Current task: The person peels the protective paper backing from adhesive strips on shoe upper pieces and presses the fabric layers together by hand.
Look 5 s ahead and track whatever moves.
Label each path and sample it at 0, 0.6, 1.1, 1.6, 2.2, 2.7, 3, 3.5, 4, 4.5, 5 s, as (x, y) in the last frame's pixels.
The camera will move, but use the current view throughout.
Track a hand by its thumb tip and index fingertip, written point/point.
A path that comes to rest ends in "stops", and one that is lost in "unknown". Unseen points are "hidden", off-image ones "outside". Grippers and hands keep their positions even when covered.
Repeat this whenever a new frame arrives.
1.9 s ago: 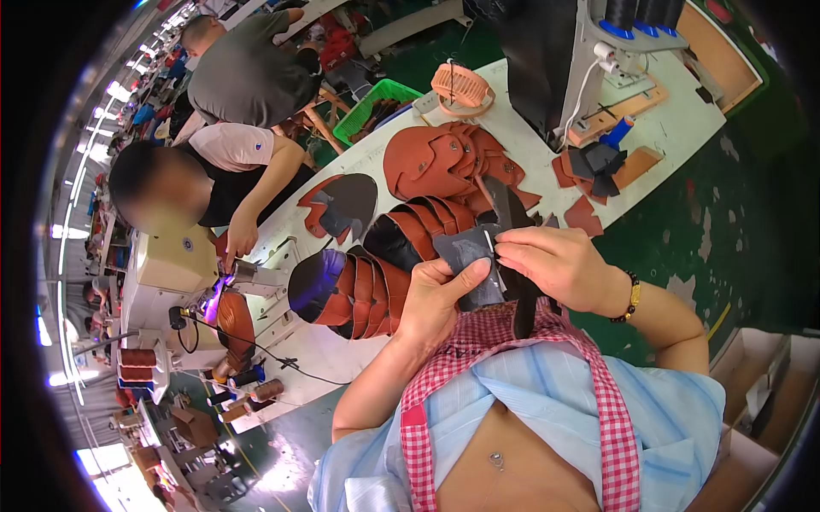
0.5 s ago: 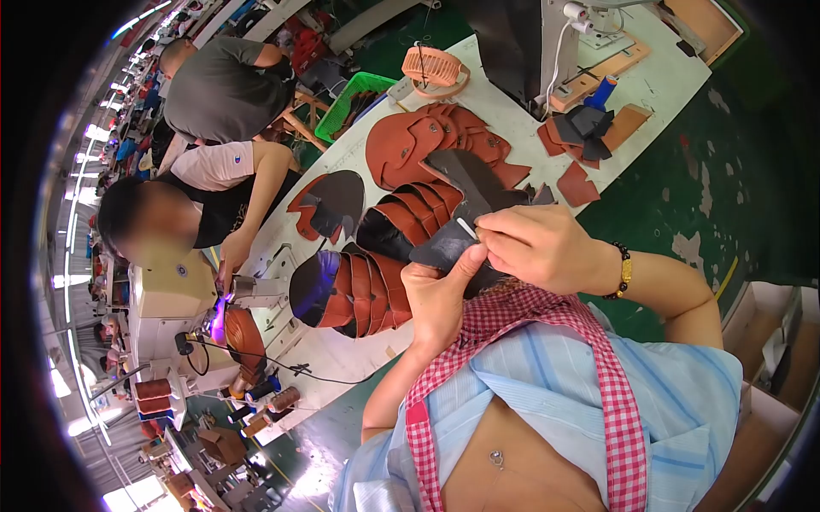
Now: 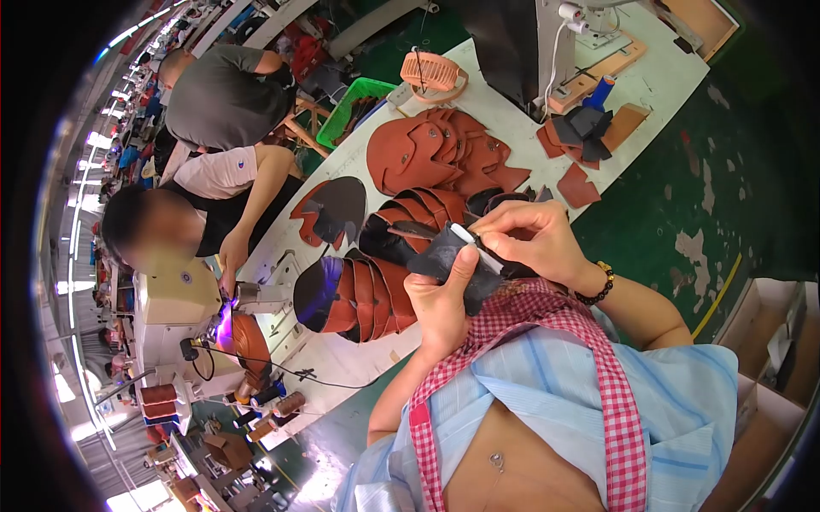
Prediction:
dark leather shoe upper: (469, 262) (471, 225) (475, 239) (490, 256) (490, 263) (484, 263) (480, 257) (469, 271) (471, 273) (356, 204) (342, 206)
left hand: (467, 249)/(466, 243) (444, 215)/(444, 218) (457, 229)/(461, 219) (474, 250)/(475, 242) (482, 255)/(486, 244) (468, 248)/(473, 240) (467, 244)/(470, 232) (461, 254)/(462, 229) (445, 252)/(464, 235) (328, 215)/(333, 216) (441, 207)/(426, 179)
right hand: (490, 241)/(478, 232) (464, 207)/(461, 187) (475, 215)/(480, 219) (487, 244)/(494, 241) (503, 269)/(490, 233) (481, 237)/(485, 226) (467, 206)/(480, 212) (486, 215)/(476, 211) (472, 228)/(490, 215) (505, 183)/(503, 180) (517, 204)/(513, 195)

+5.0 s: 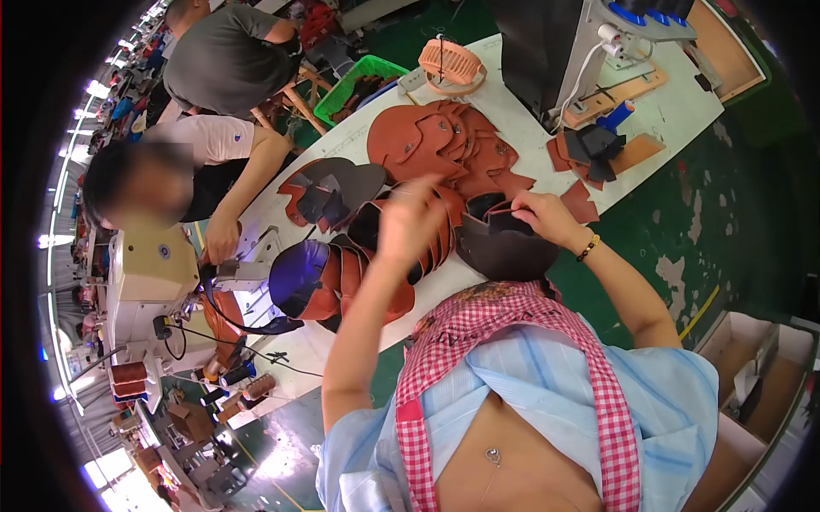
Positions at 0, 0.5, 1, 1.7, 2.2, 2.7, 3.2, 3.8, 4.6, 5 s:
dark leather shoe upper: (507, 243) (529, 255) (524, 267) (528, 263) (512, 260) (513, 289) (489, 226) (491, 257) (505, 254) (496, 248)
left hand: (446, 209)/(435, 177) (518, 256)/(523, 228) (501, 247)/(505, 232) (501, 222)/(491, 203) (494, 246)/(492, 240) (511, 301)/(510, 272) (473, 223)/(469, 219) (484, 245)/(482, 230) (507, 257)/(508, 249) (496, 247)/(494, 233)
right hand: (520, 215)/(518, 205) (539, 256)/(513, 228) (543, 273)/(508, 244) (544, 273)/(528, 247) (539, 240)/(538, 225) (529, 291)/(538, 276) (522, 240)/(527, 221) (518, 251)/(508, 233) (535, 257)/(531, 245) (512, 237)/(514, 232)

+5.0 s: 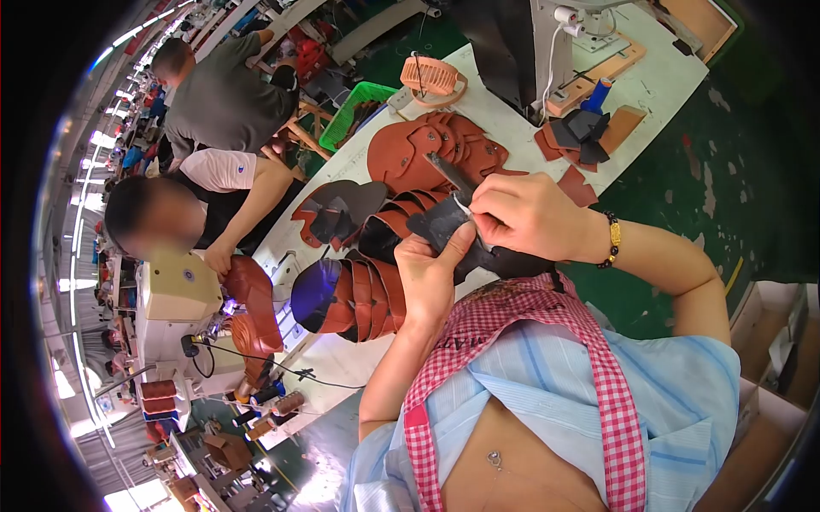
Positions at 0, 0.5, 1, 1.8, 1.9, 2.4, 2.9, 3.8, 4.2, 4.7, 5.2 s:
dark leather shoe upper: (471, 228) (467, 231) (466, 214) (452, 255) (455, 263) (446, 279) (454, 278) (462, 290) (468, 288) (469, 283) (478, 286)
left hand: (470, 226)/(467, 215) (467, 227)/(463, 215) (446, 214)/(446, 200) (457, 234)/(458, 228) (461, 237)/(463, 231) (469, 251)/(475, 237) (489, 266)/(490, 250) (498, 268)/(497, 247) (495, 260)/(494, 245) (486, 255)/(485, 247) (495, 263)/(493, 256)
right hand: (486, 216)/(484, 209) (484, 214)/(478, 207) (474, 172)/(456, 131) (470, 221)/(466, 216) (466, 214)/(462, 215) (493, 243)/(498, 238) (499, 263)/(513, 258) (509, 265)/(504, 253) (493, 236)/(488, 233) (502, 254)/(496, 236) (510, 258)/(506, 245)

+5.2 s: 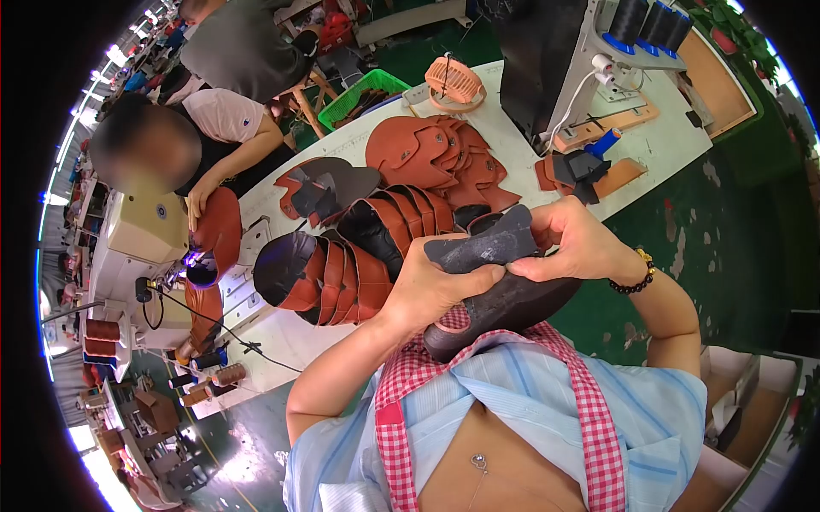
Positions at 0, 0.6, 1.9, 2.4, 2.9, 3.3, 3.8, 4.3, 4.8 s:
dark leather shoe upper: (502, 284) (486, 221) (439, 175) (428, 201) (337, 180) (340, 155) (340, 155) (340, 155) hidden
dark leather shoe upper: hidden hidden hidden hidden (488, 249) (506, 250) (501, 255) (494, 263) (492, 263)
left hand: (498, 270)/(495, 264) (493, 255)/(491, 242) (459, 217)/(461, 229) (454, 204)/(457, 212) (319, 205)/(310, 204) (493, 239)/(492, 208) (478, 244)/(480, 220) (459, 208)/(459, 205) (474, 241)/(465, 230)
right hand: (516, 268)/(511, 255) (505, 246)/(497, 222) (482, 222)/(482, 217) (478, 213)/(474, 200) (503, 220)/(504, 207) (499, 201)/(492, 187) (506, 252)/(475, 189) (502, 243)/(487, 201) (502, 252)/(484, 219)

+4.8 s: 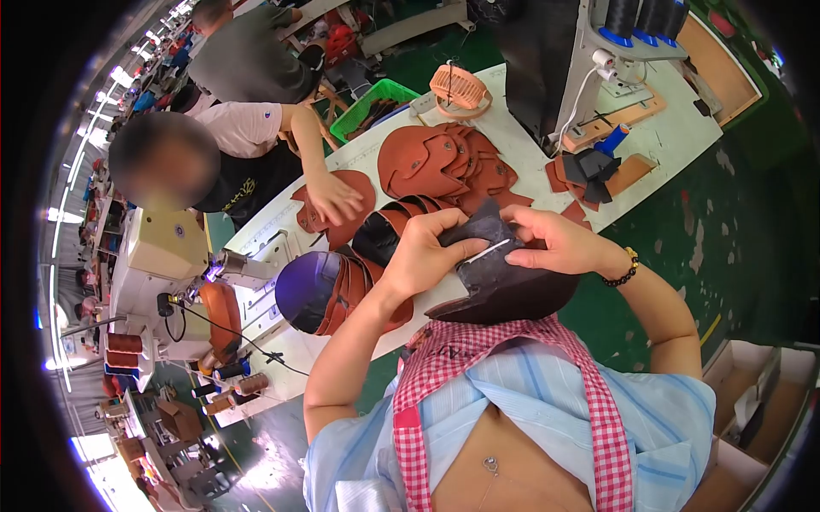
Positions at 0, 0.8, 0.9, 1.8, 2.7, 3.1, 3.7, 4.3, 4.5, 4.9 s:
dark leather shoe upper: (505, 269) (494, 275) (497, 280) (486, 285) (471, 240) (464, 242) (463, 244) (464, 247) stops
left hand: (481, 249)/(473, 238) (487, 268)/(491, 265) (490, 274)/(493, 270) (483, 300)/(484, 291) (449, 236)/(455, 229) (459, 256)/(458, 246) (440, 238)/(444, 220) (455, 236)/(454, 234) (446, 229)/(444, 238) (450, 239)/(450, 252)
right hand: (509, 259)/(491, 226) (504, 273)/(505, 263) (504, 277)/(507, 266) (501, 292)/(503, 275) (483, 240)/(482, 226) (495, 255)/(496, 243) (479, 236)/(480, 222) (473, 232)/(481, 223) (474, 238)/(473, 228) (484, 246)/(484, 237)

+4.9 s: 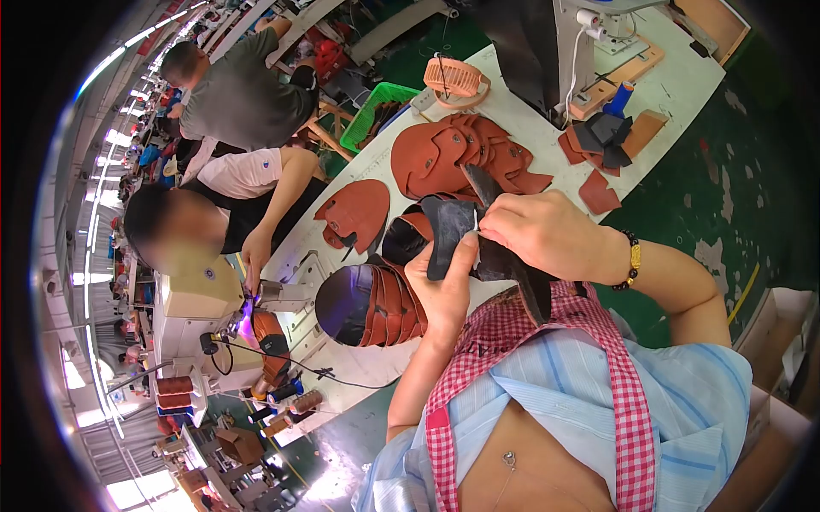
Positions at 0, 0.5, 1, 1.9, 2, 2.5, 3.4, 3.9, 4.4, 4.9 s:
dark leather shoe upper: (487, 243) (479, 242) (485, 249) (489, 251) (492, 254) (500, 273) (512, 280) stops
left hand: (468, 238)/(472, 250) (480, 246)/(479, 245) (469, 243)/(472, 240) (469, 243)/(476, 247) (465, 240)/(471, 241) (472, 259)/(471, 245) (481, 268)/(483, 264) (480, 257)/(482, 249) (482, 256)/(484, 248) (484, 266)/(485, 250)
right hand: (503, 239)/(501, 230) (494, 247)/(504, 231) (494, 238)/(491, 229) (491, 246)/(491, 234) (493, 245)/(488, 218) (499, 273)/(486, 226) (504, 275)/(497, 252) (493, 266)/(470, 246) (493, 254)/(470, 241) (501, 267)/(483, 246)

